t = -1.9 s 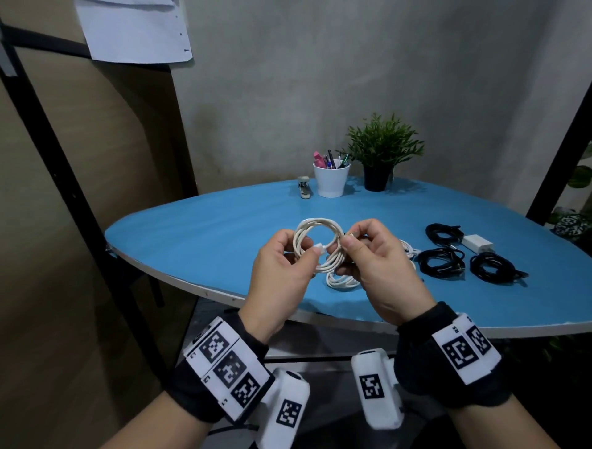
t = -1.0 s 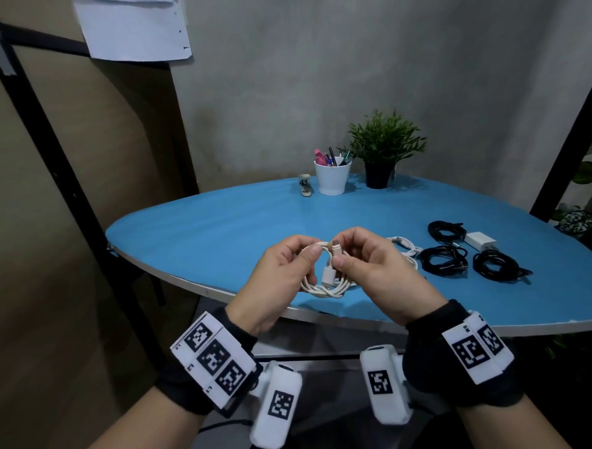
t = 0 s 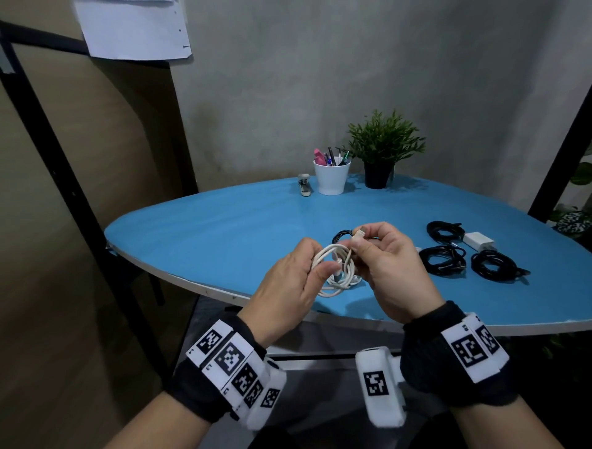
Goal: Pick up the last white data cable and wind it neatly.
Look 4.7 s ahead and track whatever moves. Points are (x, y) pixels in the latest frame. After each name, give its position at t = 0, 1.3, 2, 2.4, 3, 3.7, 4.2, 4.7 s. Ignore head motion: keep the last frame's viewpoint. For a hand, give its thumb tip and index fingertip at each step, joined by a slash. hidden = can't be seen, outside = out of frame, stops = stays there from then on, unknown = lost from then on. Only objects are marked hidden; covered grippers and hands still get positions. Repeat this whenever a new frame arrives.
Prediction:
white data cable: (334, 269) (332, 276) (330, 269) (328, 270) (332, 257) (325, 259) (318, 261) (332, 254)
left hand: (342, 262)/(322, 269) (316, 250)/(320, 254) (326, 240)/(327, 247) (323, 248)/(324, 249) (321, 250)/(311, 249) (335, 262)/(329, 255) (329, 267)/(317, 261) (311, 246)/(311, 253)
right hand: (351, 238)/(354, 234) (328, 251)/(325, 247) (331, 250)/(328, 252) (329, 249)/(334, 254) (344, 243)/(344, 244) (337, 251)/(341, 249) (331, 253)/(335, 250) (344, 247)/(347, 245)

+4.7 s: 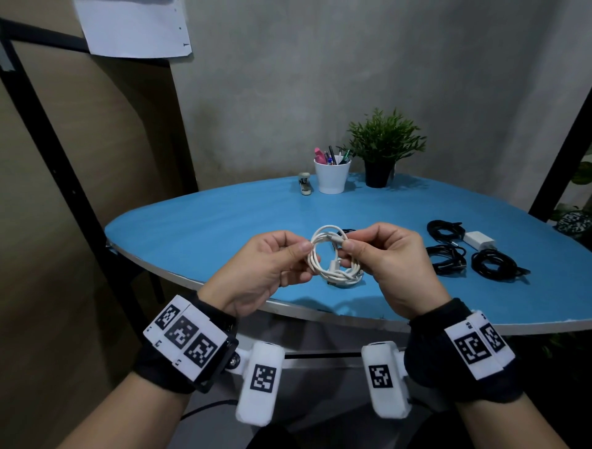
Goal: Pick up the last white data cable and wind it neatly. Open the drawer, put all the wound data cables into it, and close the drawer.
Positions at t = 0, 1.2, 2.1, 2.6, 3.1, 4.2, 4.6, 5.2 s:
white data cable: (332, 253) (326, 285) (326, 291) (325, 293) (327, 279) (330, 264) (336, 280) (281, 364)
grey cabinet drawer: hidden hidden hidden hidden hidden hidden (314, 377) (340, 383)
left hand: (311, 244)/(311, 251) (319, 251)/(330, 254) (319, 258)/(332, 255) (331, 273)/(329, 267) (329, 257)/(331, 249) (319, 247)/(318, 244) (304, 256)/(319, 269) (242, 346)/(229, 352)
right hand: (344, 245)/(347, 243) (327, 263)/(334, 258) (326, 271)/(335, 267) (329, 269)/(335, 266) (340, 268)/(335, 261) (338, 259)/(342, 252) (338, 267)/(333, 263) (287, 348)/(284, 348)

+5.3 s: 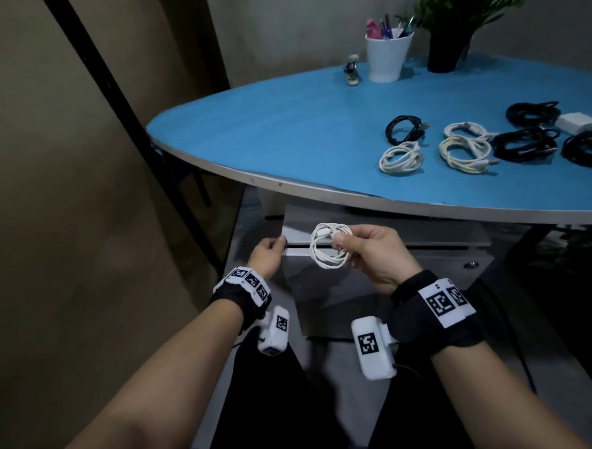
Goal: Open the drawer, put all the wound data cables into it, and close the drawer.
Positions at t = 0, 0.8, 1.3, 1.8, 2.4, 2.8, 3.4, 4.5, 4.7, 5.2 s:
white data cable: (330, 245) (341, 243) (325, 263) (326, 308) (334, 326) stops
white data cable: (401, 158) (401, 158) (401, 158) (401, 158) (401, 158) (397, 161) (411, 183) (404, 293) (395, 299) (390, 314)
small black coiled cable: (405, 130) (405, 130) (405, 130) (405, 130) (405, 130) (405, 130) (405, 130) (410, 256) (374, 302) (376, 294)
grey cabinet drawer: (384, 270) (385, 292) (376, 316) (378, 342) (387, 360) (398, 360) stops
left hand: (288, 233)/(285, 247) (291, 252)/(290, 270) (306, 302)/(284, 298) (308, 337)/(289, 324) (304, 348)/(293, 333) (325, 341)/(322, 335) (355, 238)/(341, 244) (397, 275)/(382, 265) (366, 307)/(358, 299) (338, 310)/(334, 305)
right hand: (334, 237)/(331, 237) (347, 234)/(348, 235) (328, 256)/(327, 257) (333, 297)/(326, 304) (332, 262)/(329, 263) (395, 150)/(398, 144) (409, 198)/(419, 193) (413, 301)/(410, 295) (406, 306)/(405, 300) (403, 322)/(402, 314)

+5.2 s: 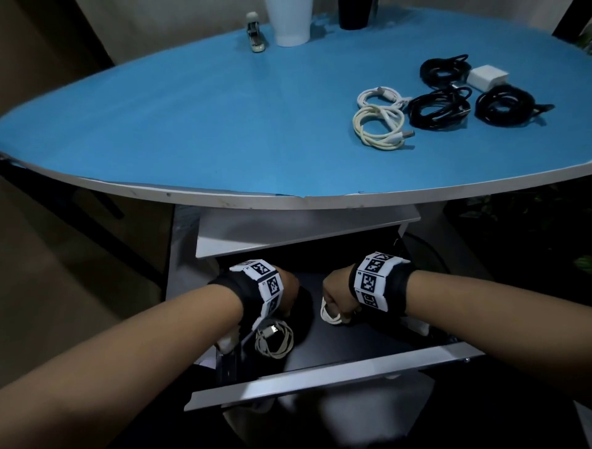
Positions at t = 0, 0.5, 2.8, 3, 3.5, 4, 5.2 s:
white data cable: (332, 311) (335, 298) stops
cream coiled cable: (379, 127) (379, 127) (308, 331) stops
black coiled cable: (439, 108) (439, 108) (373, 293) stops
small white coiled cable: (380, 97) (380, 97) (380, 97) (380, 97) (380, 97) (396, 106) (276, 285)
black coiled cable: (507, 106) (507, 106) (507, 106) (507, 106) (499, 107) (492, 108) (316, 271)
left hand: (277, 318)/(274, 313) (305, 254)/(293, 260) (312, 325)/(319, 314) (324, 286)/(334, 274) (376, 101)/(373, 95) (382, 127)/(376, 117) (262, 288)/(253, 289)
right hand: (346, 317)/(345, 306) (344, 236)/(358, 236) (368, 284)/(369, 279) (352, 258)/(346, 255) (443, 117)/(446, 126) (495, 127)/(513, 108) (326, 278)/(331, 272)

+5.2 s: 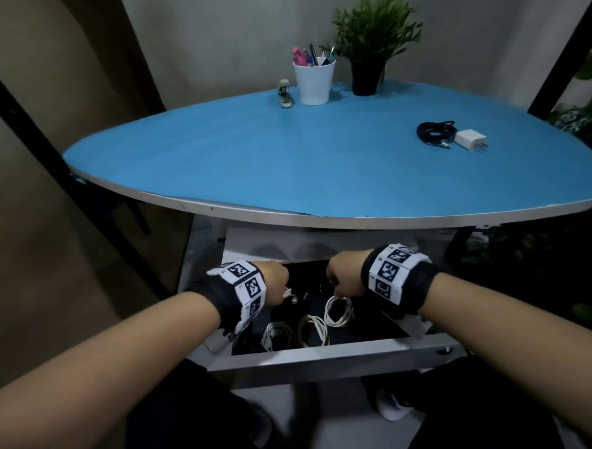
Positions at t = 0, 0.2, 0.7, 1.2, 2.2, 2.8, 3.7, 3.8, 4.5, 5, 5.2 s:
small white coiled cable: (290, 295) hidden hidden hidden hidden hidden (258, 333) stops
black coiled cable: (326, 285) (308, 285) hidden hidden hidden hidden hidden hidden hidden hidden hidden
black coiled cable: (436, 132) (436, 132) (436, 132) (436, 132) (431, 131) (423, 152) (301, 304) (296, 306) (276, 305) hidden hidden
white charger plug: (471, 140) (471, 140) (471, 140) (471, 140) hidden (452, 171) hidden hidden hidden (295, 278) hidden
grey cabinet drawer: (338, 361) (338, 361) (338, 361) (338, 361) (346, 363) (343, 382) (361, 395) (365, 399) (365, 425) (340, 345) (335, 317)
right hand: (335, 292)/(339, 288) (321, 292)/(318, 283) unknown

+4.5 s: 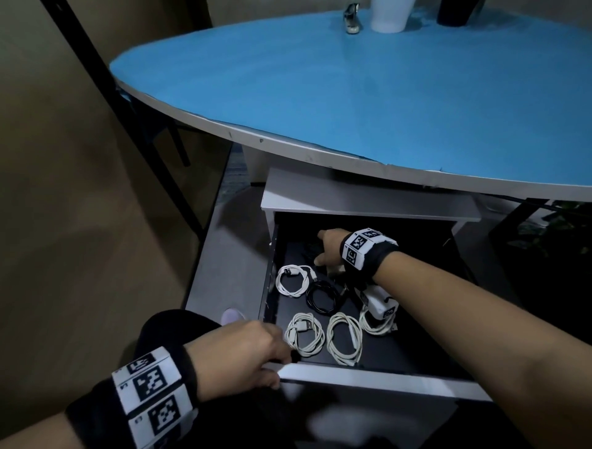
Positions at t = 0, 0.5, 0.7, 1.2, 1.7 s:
grey cabinet drawer: (388, 381) (371, 303) (370, 275) (367, 242) hidden
left hand: (288, 376)/(294, 363) (277, 300)/(281, 299) (255, 284)/(268, 273) (290, 238)/(280, 194) unknown
right hand: (315, 261)/(322, 240) (353, 231)/(359, 222) (368, 247)/(373, 222) (497, 315)/(517, 325) unknown

